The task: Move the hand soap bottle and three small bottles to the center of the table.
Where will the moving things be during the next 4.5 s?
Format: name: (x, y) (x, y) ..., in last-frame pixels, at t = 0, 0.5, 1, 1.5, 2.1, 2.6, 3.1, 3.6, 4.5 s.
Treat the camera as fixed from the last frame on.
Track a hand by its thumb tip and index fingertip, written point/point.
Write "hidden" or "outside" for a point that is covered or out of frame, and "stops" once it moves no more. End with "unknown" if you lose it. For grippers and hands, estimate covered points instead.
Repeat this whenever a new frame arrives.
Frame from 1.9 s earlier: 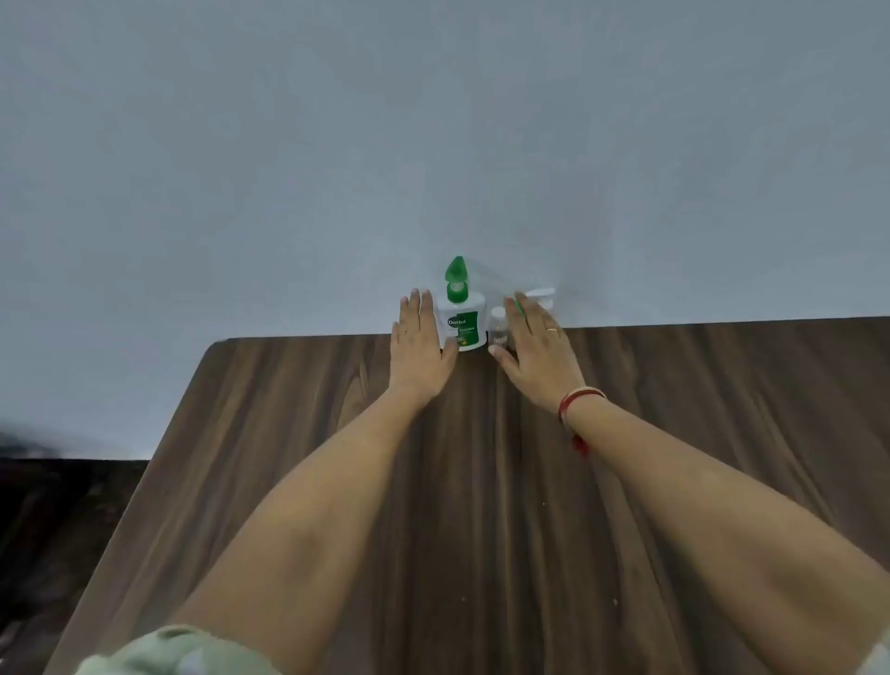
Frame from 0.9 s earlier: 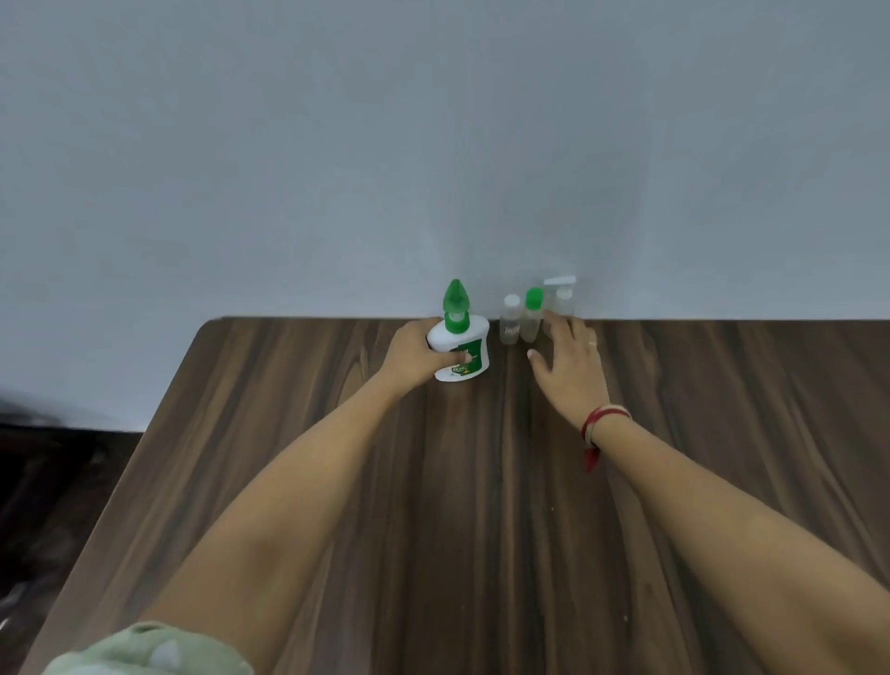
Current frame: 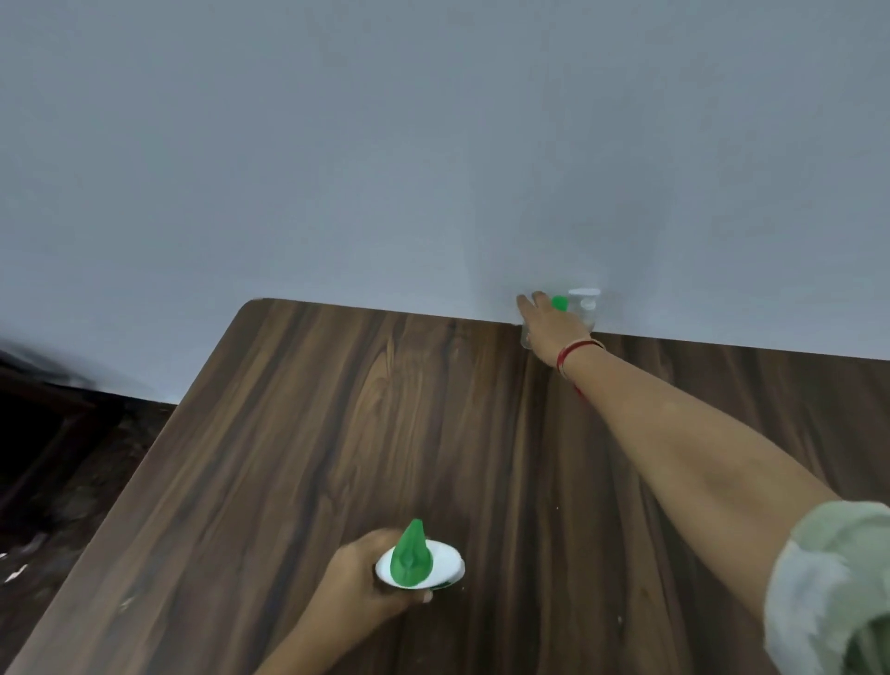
white Dettol soap bottle with green pump: (421, 565) (420, 558) (400, 645) outside stops
small clear bottle with label: (527, 335) (512, 363) (518, 647) outside stops
small bottle with green cap: (559, 306) (559, 306) (559, 306) (559, 306) (559, 306) (559, 306) (557, 323) (555, 343) outside
small clear bottle with white pump: (585, 312) (585, 312) (585, 312) (585, 312) (585, 312) (585, 312) (578, 321) (602, 385) outside
small white bottle cap: (528, 332) (523, 348) (529, 644) outside stops
left hand: (429, 607)/(428, 539) (433, 600)/(430, 539) outside/(404, 638) outside (368, 538)/(384, 485) (541, 351)/(518, 315) (564, 342)/(551, 323) (566, 363)/(569, 345) outside
right hand: (540, 328)/(522, 293) (515, 360)/(521, 344) (510, 655)/(521, 625) outside outside/(604, 581) (590, 386)/(614, 347) (571, 345)/(585, 312) (589, 400)/(598, 376) outside

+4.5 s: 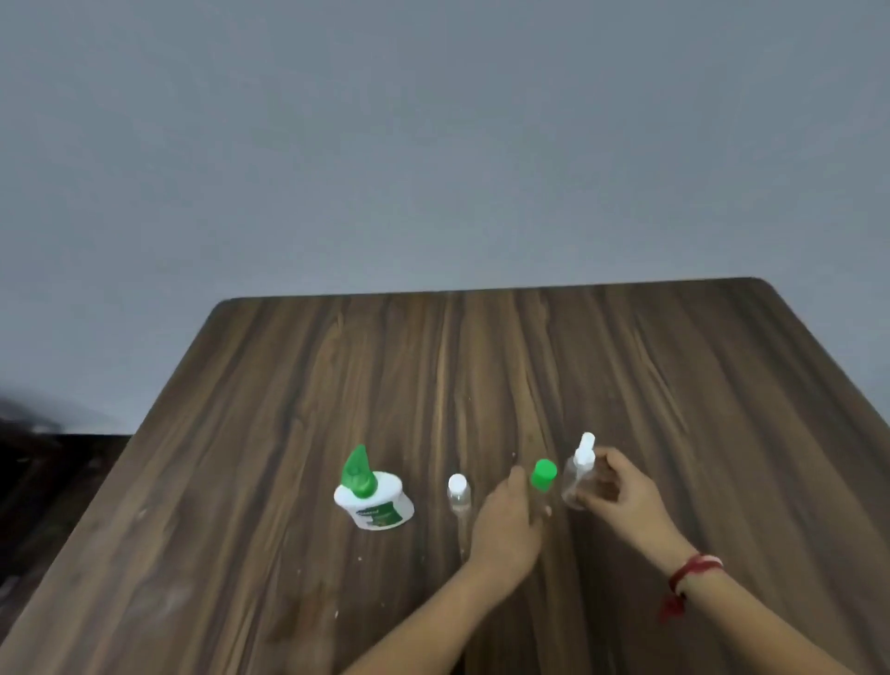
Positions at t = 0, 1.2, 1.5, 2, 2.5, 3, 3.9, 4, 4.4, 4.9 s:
small bottle with green cap: (541, 486) (518, 508) (521, 515) (527, 502) (526, 502) (534, 555) (534, 506) (526, 498) (532, 503) (534, 501)
small clear bottle with white pump: (578, 475) (562, 507) (569, 532) (574, 516) (576, 510) (574, 531) (578, 522) (582, 519) (583, 517) (583, 536)
left hand: (541, 504)/(530, 481) (529, 523)/(509, 501) (533, 531)/(515, 506) (534, 524)/(520, 500) (531, 535)/(518, 501) (515, 566)/(485, 504) (525, 514)/(519, 492) (526, 501)/(516, 492) (532, 502)/(526, 487) (537, 501)/(531, 491)
right hand: (575, 499)/(579, 463) (555, 521)/(566, 478) (560, 549)/(578, 498) (563, 548)/(594, 487) (564, 546)/(604, 484) (563, 575)/(615, 508) (568, 534)/(592, 491) (572, 531)/(602, 484) (571, 529)/(609, 477) (582, 564)/(645, 499)

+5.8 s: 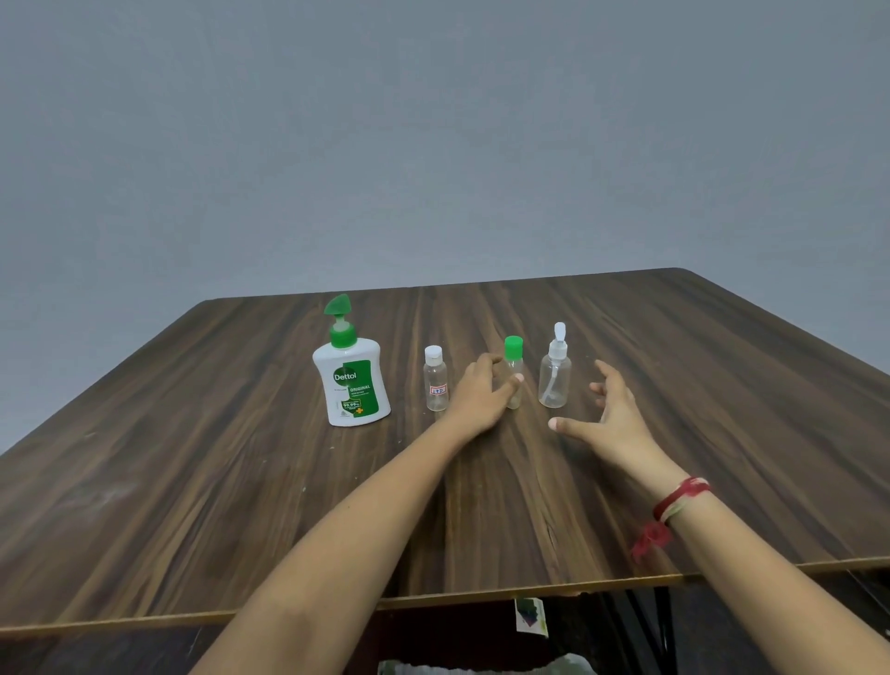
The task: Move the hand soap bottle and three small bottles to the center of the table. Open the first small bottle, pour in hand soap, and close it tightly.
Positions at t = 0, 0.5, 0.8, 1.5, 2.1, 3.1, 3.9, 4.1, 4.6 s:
small clear bottle with label: (435, 383) (435, 383) (435, 383) (443, 425) (469, 440) (461, 445) (469, 451) (465, 452) (429, 460)
small white bottle cap: (432, 353) (432, 353) (432, 353) (440, 383) (469, 398) (463, 398) (391, 365) (324, 408) (316, 462)
left hand: (517, 374)/(499, 357) (465, 403)/(454, 369) (358, 421)/(361, 404) (432, 390)/(423, 369) (469, 403)/(479, 376) (488, 420)/(490, 370) (417, 358)/(396, 361) (342, 400)/(328, 391) (339, 475)/(329, 454)
right hand: (547, 421)/(594, 357) (504, 412)/(515, 372) (424, 406)/(452, 358) (438, 422)/(447, 404) (460, 439)/(455, 420) (466, 442)/(456, 426) (454, 456)/(467, 439) (449, 457)/(462, 442) (414, 464)/(428, 446)

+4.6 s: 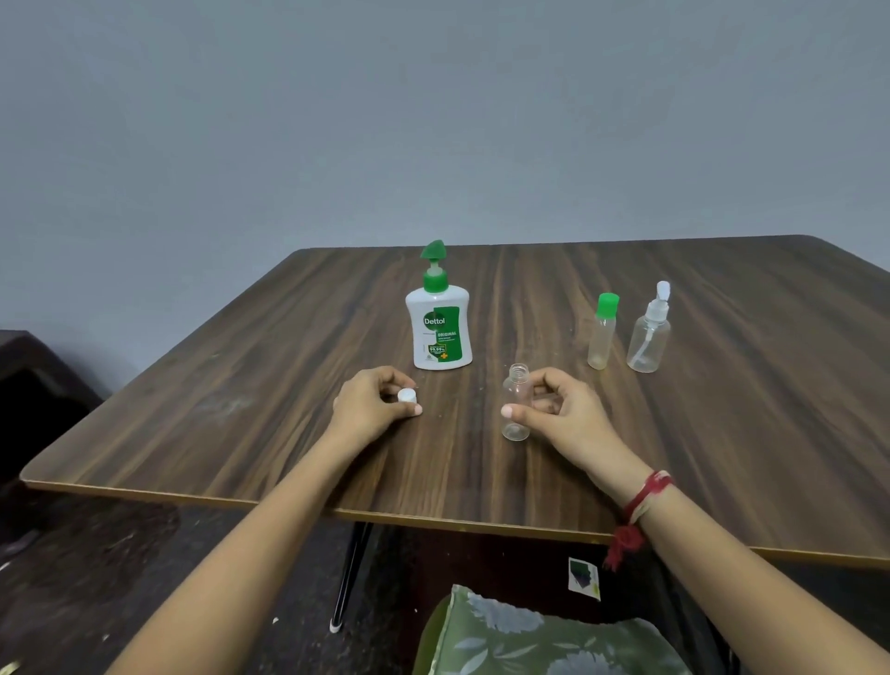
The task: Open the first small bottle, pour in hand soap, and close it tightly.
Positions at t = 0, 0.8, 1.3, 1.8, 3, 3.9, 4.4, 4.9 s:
white Dettol soap bottle with green pump: (438, 319) (438, 319) (427, 313) (486, 331) (549, 354) stops
small clear bottle with label: (517, 404) (454, 383) (411, 381) (427, 349) (507, 330) (512, 318) stops
left hand: (425, 412)/(417, 392) (474, 405)/(463, 374) (432, 399)/(411, 365) (448, 368)/(429, 339) (505, 348)/(516, 325) (526, 308)/(532, 311) stops
right hand: (501, 407)/(515, 392) (477, 356)/(493, 337) (394, 292)/(464, 232) (452, 309)/(480, 270) (557, 280)/(541, 270) (515, 239)/(537, 272) (535, 272)/(513, 278) (537, 293)/(512, 307)

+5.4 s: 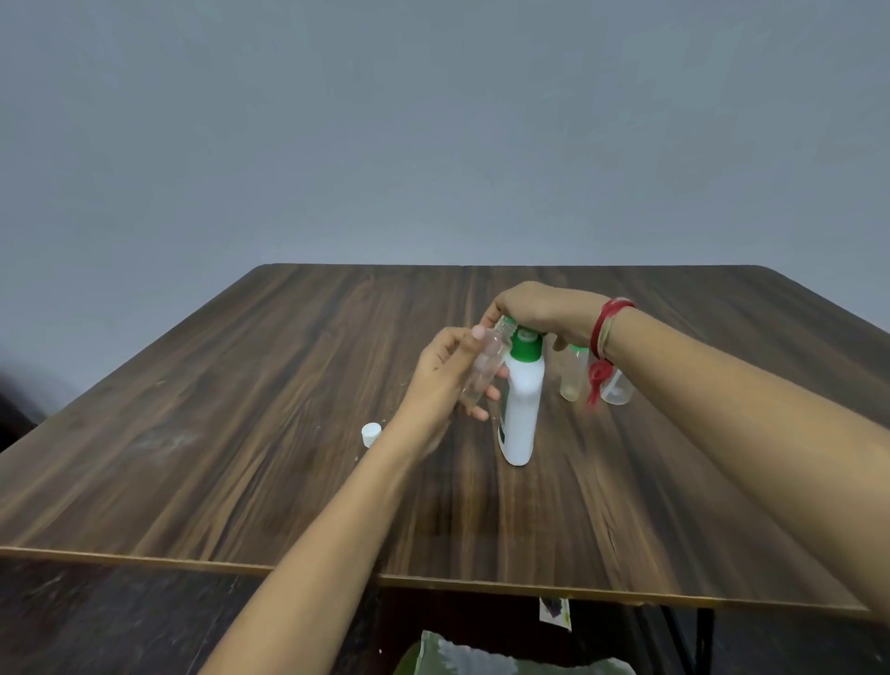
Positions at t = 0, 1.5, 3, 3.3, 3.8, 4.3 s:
small clear bottle with label: (485, 360) (471, 348) stops
left hand: (483, 328)/(491, 339) (452, 345)/(472, 362) (450, 364)/(480, 376) stops

